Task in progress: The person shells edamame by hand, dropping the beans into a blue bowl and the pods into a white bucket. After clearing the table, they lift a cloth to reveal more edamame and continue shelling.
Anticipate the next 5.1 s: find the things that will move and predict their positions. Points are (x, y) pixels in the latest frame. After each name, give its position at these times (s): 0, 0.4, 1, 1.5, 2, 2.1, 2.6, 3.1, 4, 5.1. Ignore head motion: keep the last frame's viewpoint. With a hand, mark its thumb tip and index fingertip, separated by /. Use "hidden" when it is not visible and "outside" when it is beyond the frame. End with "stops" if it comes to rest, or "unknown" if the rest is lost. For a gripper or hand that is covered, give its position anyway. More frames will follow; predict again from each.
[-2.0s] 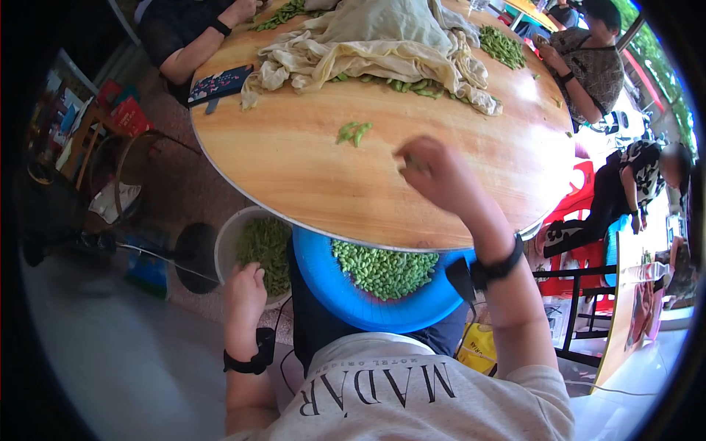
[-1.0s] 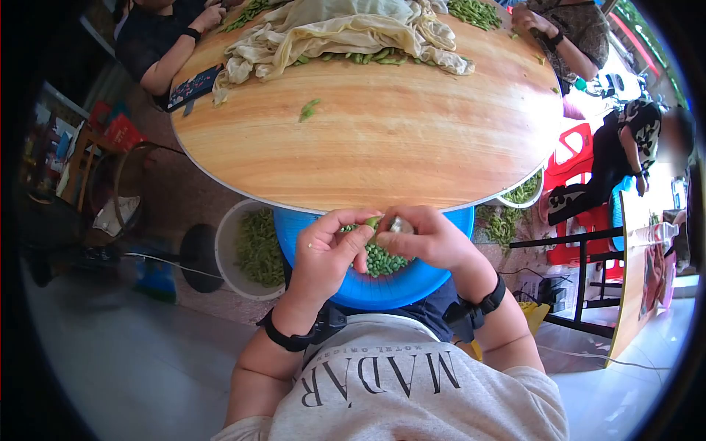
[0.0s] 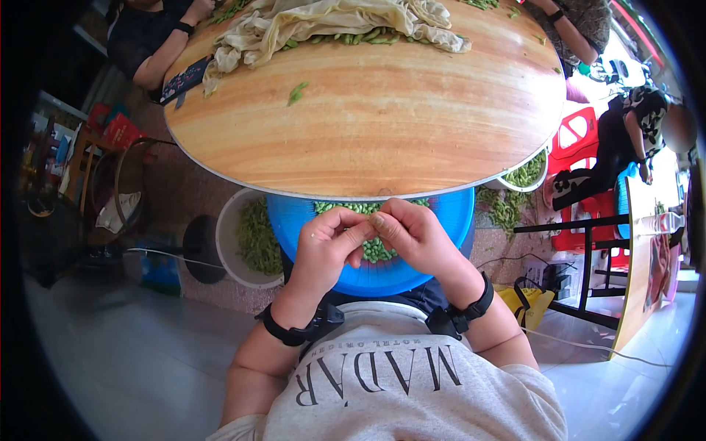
green edamame pod: (372, 220) (368, 234) (350, 225) hidden hidden hidden hidden hidden hidden hidden
green edamame pod: (295, 96) (295, 96) (295, 96) (295, 94) (314, 188) (325, 200) (366, 223) (366, 220) (356, 239) (329, 239)
left hand: (366, 221)/(370, 224) (361, 223)/(366, 234) (343, 227)/(348, 228) (233, 233)/(234, 220) (308, 191)/(301, 171) (321, 207)/(316, 189) (360, 232)/(358, 218) (372, 233)/(370, 226) (357, 247)/(354, 242) (323, 243)/(324, 244)
right hand: (376, 217)/(377, 231) (376, 231)/(378, 241) (390, 232)/(384, 216) (306, 95)/(305, 88) (308, 178)/(319, 187) (320, 185)/(333, 200) (375, 206)/(363, 234) (391, 217)/(383, 237) (361, 234)/(370, 245) (334, 241)/(334, 236)

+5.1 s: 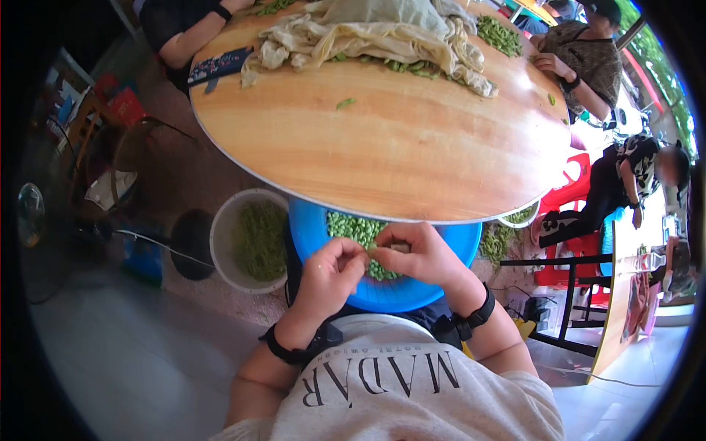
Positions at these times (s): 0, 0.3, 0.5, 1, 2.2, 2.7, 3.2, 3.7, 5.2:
cream cloth: (370, 43) (370, 43) (370, 43) (370, 43) (370, 43) (391, 44) (388, 26) (377, 10) (393, 18)
pile of edamame pods: hidden hidden hidden hidden hidden (441, 35) (441, 35) (441, 35) (401, 60)
left hand: (366, 256)/(366, 257) (360, 257)/(359, 259) (360, 262)/(358, 262) (247, 225)/(247, 219) (370, 79)/(362, 72) (345, 4)/(346, 4) outside outside (373, 37)/(361, 27)
right hand: (379, 256)/(377, 251) (370, 258)/(366, 243) (371, 256)/(371, 259) (358, 111)/(364, 101) (455, 90)/(454, 88) (477, 46)/(475, 44) (471, 34)/(473, 32) (441, 50)/(443, 49) (431, 40)/(428, 33)

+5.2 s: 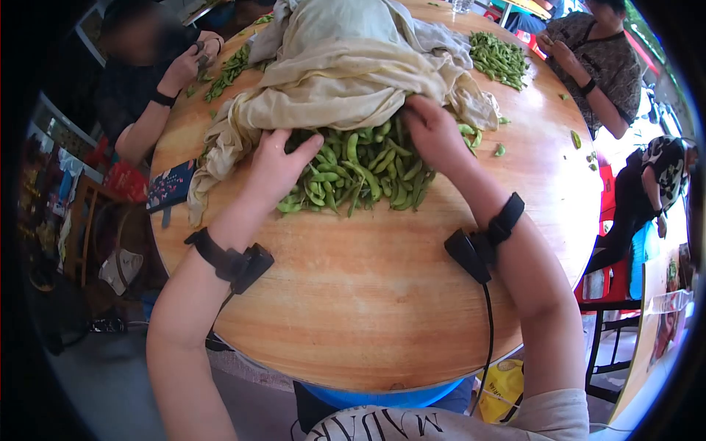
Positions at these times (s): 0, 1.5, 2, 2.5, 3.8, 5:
cream cloth: (342, 94) (340, 95) (360, 153) (352, 127) (348, 134) (333, 143)
pile of edamame pods: (362, 168) (374, 277) (374, 277) (374, 277) (374, 277) (377, 291)
left hand: (316, 139)/(303, 118) (260, 103)/(265, 74) (272, 184)/(288, 168) (273, 194)/(291, 157) (294, 165)/(301, 152) (343, 274)/(331, 226)
right hand: (405, 114)/(400, 102) (425, 82)/(425, 65) (434, 174)/(427, 166) (451, 192)/(440, 176) (399, 182)/(379, 171) (411, 237)/(393, 225)

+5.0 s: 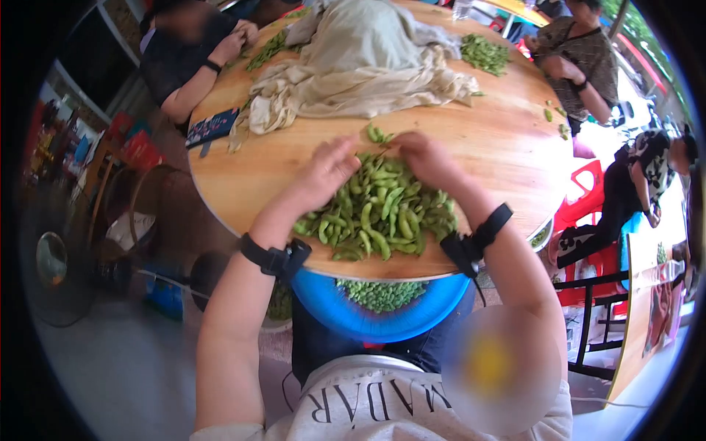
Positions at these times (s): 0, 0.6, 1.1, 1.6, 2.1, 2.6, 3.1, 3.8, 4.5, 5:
joined green edamame pods: hidden hidden (426, 243) (351, 246) (363, 291) (377, 305) (382, 307) (380, 314) (384, 319) (377, 320)
small green edamame pod: hidden hidden (292, 223) (291, 234) (290, 245) stops
left hand: (354, 163)/(348, 138) (302, 238)/(299, 234) (287, 229)/(286, 215) (341, 248)/(339, 229) (366, 302)/(362, 288) (372, 312)/(372, 303) (379, 316)/(373, 315) (379, 318)/(380, 313) (378, 327)/(380, 317) (377, 315)/(384, 313)
right hand: (403, 152)/(391, 144) (447, 190)/(443, 178) (440, 237)/(425, 233) (363, 236)/(364, 241) (396, 275)/(373, 290) (398, 293)/(386, 310) (399, 297)/(388, 311) (389, 310)/(385, 317) (400, 303)/(391, 321) (391, 312)/(388, 315)

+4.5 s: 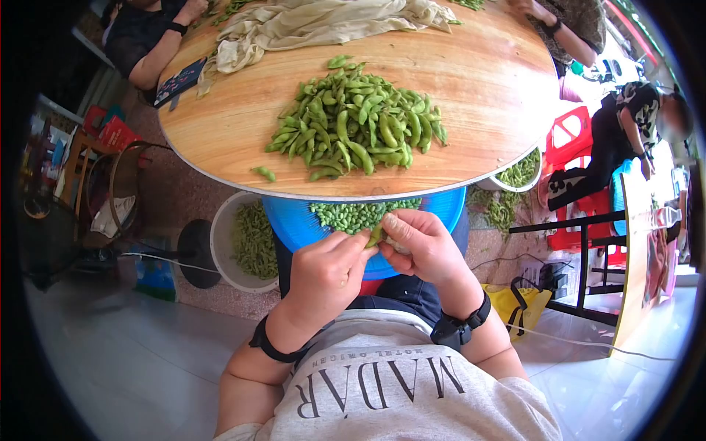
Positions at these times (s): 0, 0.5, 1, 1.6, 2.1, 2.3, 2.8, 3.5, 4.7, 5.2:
left hand: (368, 249)/(368, 235) (365, 234)/(374, 232) (363, 247)/(365, 233) (360, 241)/(365, 236) (372, 241)/(368, 240) (373, 237)/(367, 237) (363, 224)/(368, 231) (359, 225)/(364, 228) (371, 241)/(370, 233) (361, 229)/(364, 230)
right hand: (390, 215)/(382, 240) (381, 227)/(378, 234) (387, 223)/(377, 240) (389, 234)/(384, 230) (381, 237)/(381, 237) (380, 230)/(380, 228) (380, 228)/(379, 226) (386, 232)/(385, 225) (382, 234)/(381, 239) (378, 239)/(376, 238)

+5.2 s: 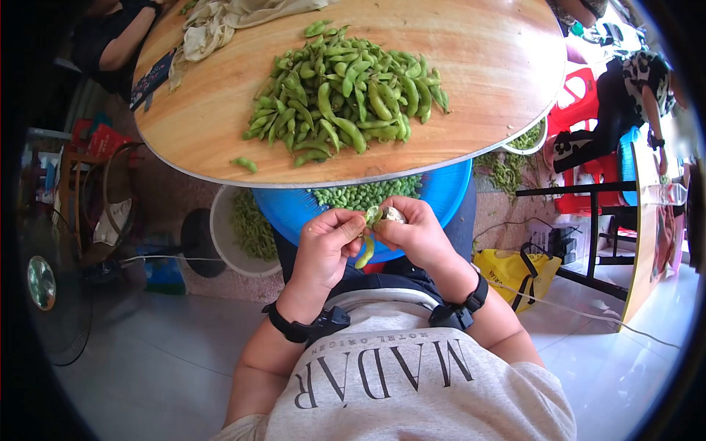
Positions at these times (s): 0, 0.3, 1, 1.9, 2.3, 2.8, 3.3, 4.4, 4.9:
joined green edamame pods: (368, 229) (368, 227) (361, 224) (348, 241) (344, 225) (356, 231) (361, 230) (357, 237) (365, 222)
left hand: (358, 216)/(362, 216) (359, 204)/(363, 205) (333, 225)/(340, 215) (352, 249)/(343, 236) (348, 236)/(340, 220) (354, 243)/(350, 223) (365, 245)/(356, 227) (352, 218)/(360, 229) (364, 213)/(370, 219)
right hand: (378, 225)/(376, 223) (368, 211)/(372, 203) (386, 226)/(384, 213) (360, 238)/(357, 238) (364, 210)/(357, 229) (368, 214)/(363, 238) (371, 215)/(368, 236) (373, 221)/(376, 227) (380, 216)/(383, 221)

